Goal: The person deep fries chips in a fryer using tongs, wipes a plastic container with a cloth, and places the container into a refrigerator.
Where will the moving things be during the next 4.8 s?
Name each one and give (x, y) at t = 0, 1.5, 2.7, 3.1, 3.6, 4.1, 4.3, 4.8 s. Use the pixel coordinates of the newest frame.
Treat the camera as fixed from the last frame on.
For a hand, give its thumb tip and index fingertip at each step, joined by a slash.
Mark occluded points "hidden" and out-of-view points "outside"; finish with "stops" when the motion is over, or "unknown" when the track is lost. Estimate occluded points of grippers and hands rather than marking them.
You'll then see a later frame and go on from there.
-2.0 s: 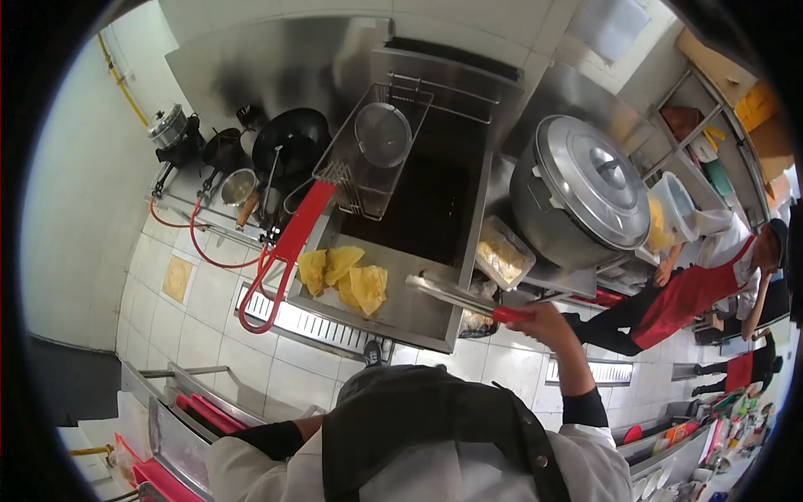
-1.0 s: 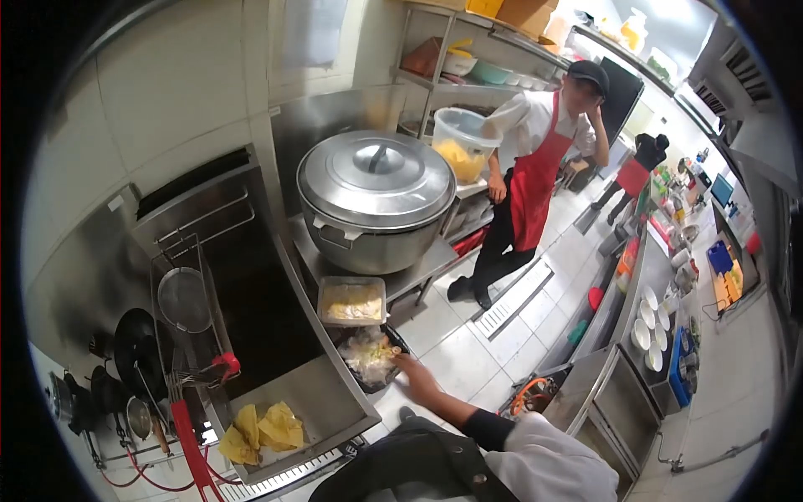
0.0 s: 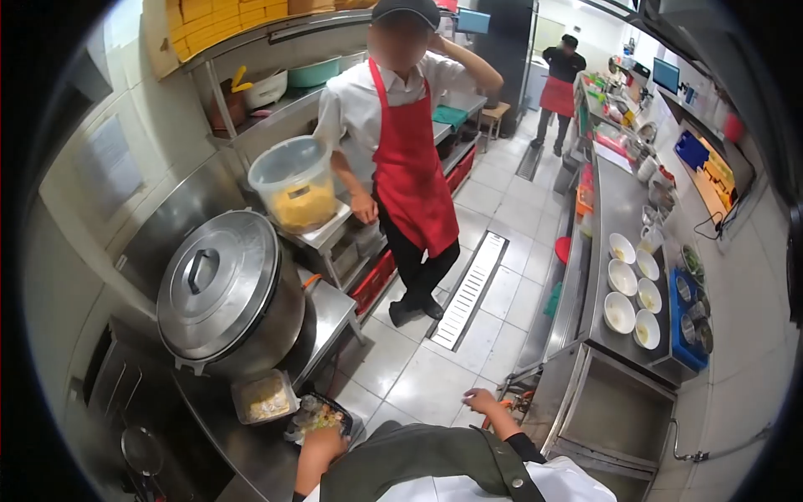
round clear plastic tub of chips: (295, 186) (294, 181) (380, 193) (384, 197) (378, 198) (376, 209) stops
left hand: (351, 440)/(339, 433) (291, 178)/(288, 184) (353, 189)/(347, 186) (354, 195)/(348, 193) (347, 194)/(341, 190) (343, 194)/(339, 189) (339, 190)/(337, 183) (337, 175)/(337, 173)
right hand: (460, 401)/(465, 397) (472, 275)/(473, 278) (411, 173)/(407, 163) (392, 204)/(384, 196) (428, 171)/(427, 155) (425, 205)/(432, 196) (418, 214)/(425, 211) (394, 213)/(408, 220)

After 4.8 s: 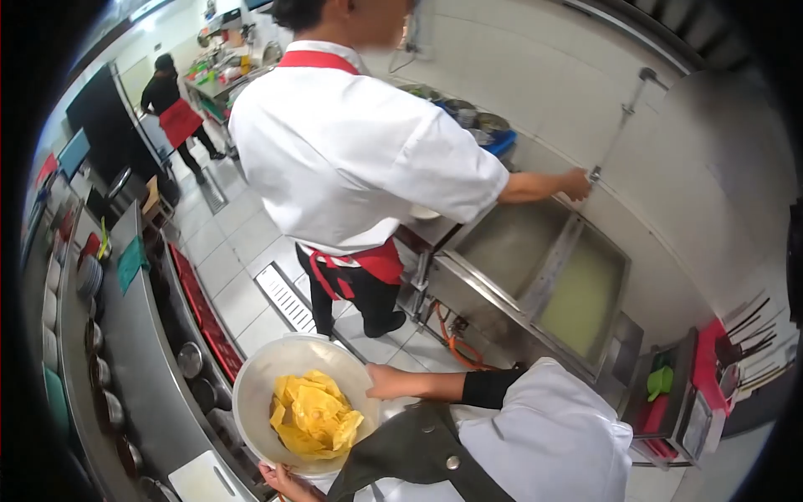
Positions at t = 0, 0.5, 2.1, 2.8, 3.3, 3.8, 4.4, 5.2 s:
metal tongs with red handle: hidden hidden outside outside outside outside (634, 501) outside
round clear plastic tub of chips: (307, 405) (443, 414) (689, 481) hidden hidden (666, 484) (676, 480) (677, 481)
left hand: (275, 459)/(268, 457) (418, 474)/(412, 476) (703, 490)/(700, 500) (702, 496)/outside unknown
right hand: (368, 398)/(369, 382) (509, 410)/(505, 407) (675, 422)/(665, 433) (697, 450)/(693, 453) unknown

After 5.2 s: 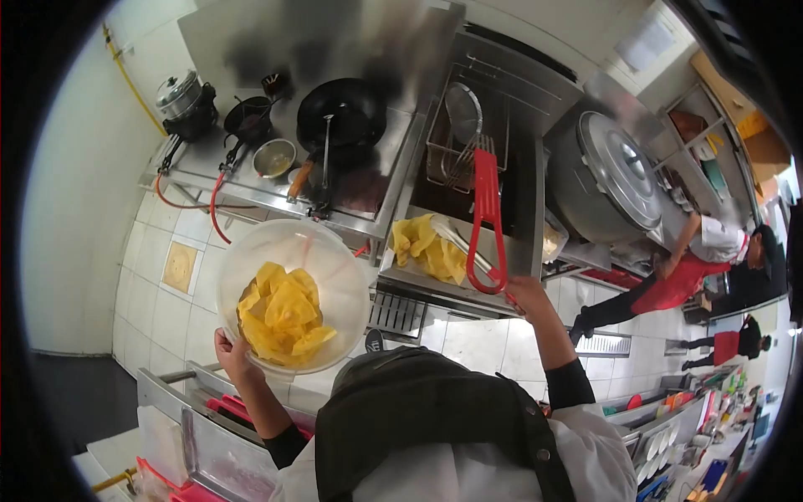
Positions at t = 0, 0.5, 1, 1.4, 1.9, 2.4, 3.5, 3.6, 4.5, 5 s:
metal tongs with red handle: (474, 255) (466, 267) (469, 279) (356, 303) (393, 302) (432, 292) (414, 290) (377, 292) (528, 290) (493, 271)
round clear plastic tub of chips: (294, 296) (293, 301) (293, 299) (296, 298) (303, 295) (300, 286) (302, 293) (304, 294) (308, 290) (312, 293)
yellow fried chip: (422, 233) (422, 233) (420, 228) (305, 285) hidden hidden hidden hidden hidden hidden
yellow fried chip: (401, 240) (401, 240) (401, 240) (401, 240) (401, 240) (401, 240) (340, 248) (303, 261) hidden hidden
left hand: (244, 336)/(235, 330) (248, 336)/(239, 336) (251, 335)/(244, 331) (254, 336)/(244, 330) (258, 334)/(249, 329) (254, 325)/(245, 318) (262, 330)/(251, 324) (263, 333)/(253, 326) (263, 329)/(253, 320) (262, 335)/(254, 328)
right hand: (498, 282)/(500, 292) (499, 307)/(504, 299) (499, 330)/(506, 317) (400, 332)/(402, 313) (438, 339)/(439, 314) (458, 336)/(468, 315) (455, 339)/(463, 322) (421, 332)/(426, 312) (559, 314)/(559, 324) (528, 281)/(523, 297)

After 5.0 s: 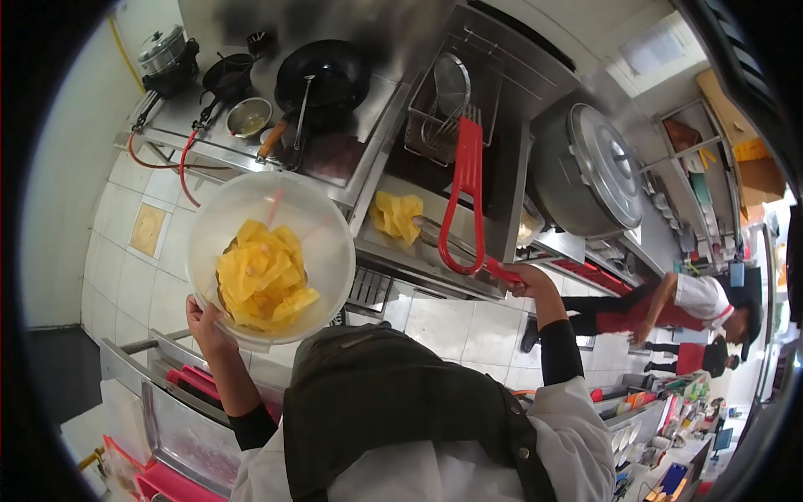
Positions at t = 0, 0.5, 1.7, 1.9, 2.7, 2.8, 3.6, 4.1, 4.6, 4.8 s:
metal tongs with red handle: (465, 250) (451, 237) (437, 277) (361, 302) (367, 311) (412, 280) (421, 255) (373, 276) (344, 263) (405, 283)
round clear plastic tub of chips: (270, 259) (261, 265) (274, 264) (280, 264) (271, 261) (268, 261) (259, 270) (268, 267) (266, 265) (231, 261)
large yellow fried chip: (398, 216) (400, 203) (344, 226) (255, 271) (271, 266) (273, 266) (267, 277) (266, 277) (281, 273) (259, 264)
small yellow fried chip: hidden hidden hidden (372, 222) (372, 222) (372, 222) (379, 219) (283, 230) hidden hidden
left hand: (215, 303)/(207, 295) (215, 319)/(204, 308) (221, 312)/(211, 305) (220, 316)/(209, 306) (208, 311)/(197, 300) (208, 310)/(198, 300) (203, 319)/(195, 312) (212, 317)/(200, 309) (200, 321)/(191, 312) (159, 329)/(153, 316)
right hand: (503, 264)/(495, 279) (488, 249)/(481, 264) (489, 310)/(484, 317) (429, 319)/(432, 325) (437, 322)/(440, 327) (472, 311)/(476, 317) (449, 291)/(458, 284) (426, 322)/(434, 305) (402, 309)/(412, 295) (469, 325)/(472, 314)

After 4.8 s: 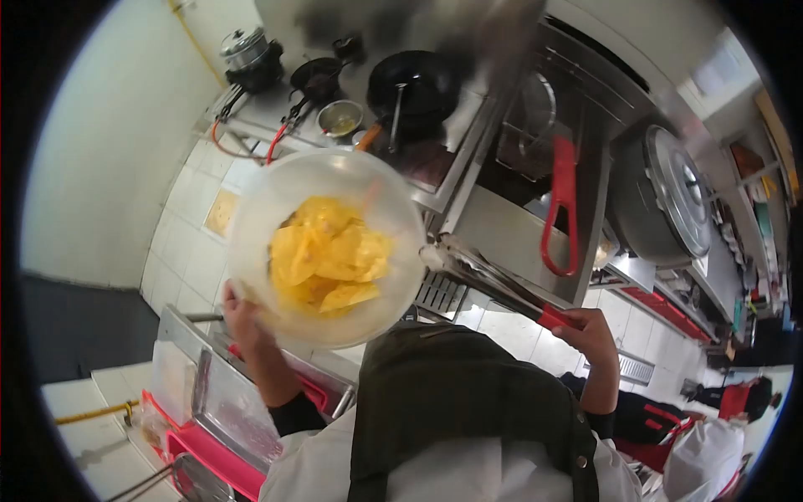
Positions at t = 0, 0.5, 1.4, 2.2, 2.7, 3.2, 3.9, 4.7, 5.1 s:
metal tongs with red handle: (498, 285) (551, 345) (652, 414) (675, 377) (678, 376) (703, 350) (616, 191) (547, 155) (547, 155)
round clear plastic tub of chips: (327, 247) outside (739, 281) (727, 273) (732, 266) stops
right hand: (552, 330)/(554, 320) (594, 379)/(602, 370) (664, 440)/(657, 446) (694, 387)/(689, 395) (698, 388)/(692, 394) (715, 369)/(710, 372) (688, 239)/(687, 229) (653, 322)/(653, 318) (652, 332)/(651, 330)

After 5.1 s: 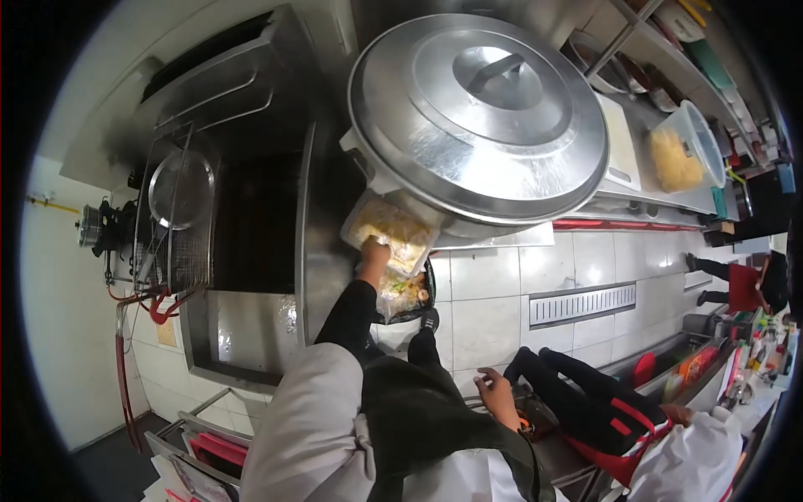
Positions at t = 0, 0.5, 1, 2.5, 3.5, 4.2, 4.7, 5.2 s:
pale yellow raw wonton wrapper: hidden hidden hidden hidden (376, 236) (374, 235) (390, 242) (247, 258)
left hand: (387, 246)/(380, 240) (374, 217)/(369, 214) (376, 222)/(374, 217) (382, 227)/(375, 221) (376, 229)/(367, 226) (367, 224)/(362, 221) (377, 238)/(366, 233) (235, 344)/(225, 337)
right hand: (476, 381)/(481, 373) (506, 363)/(508, 359) (501, 361)/(503, 356) (480, 351)/(482, 343) (382, 244)/(385, 234) (385, 246)/(386, 234) (403, 240)/(399, 238) (246, 238)/(244, 228)

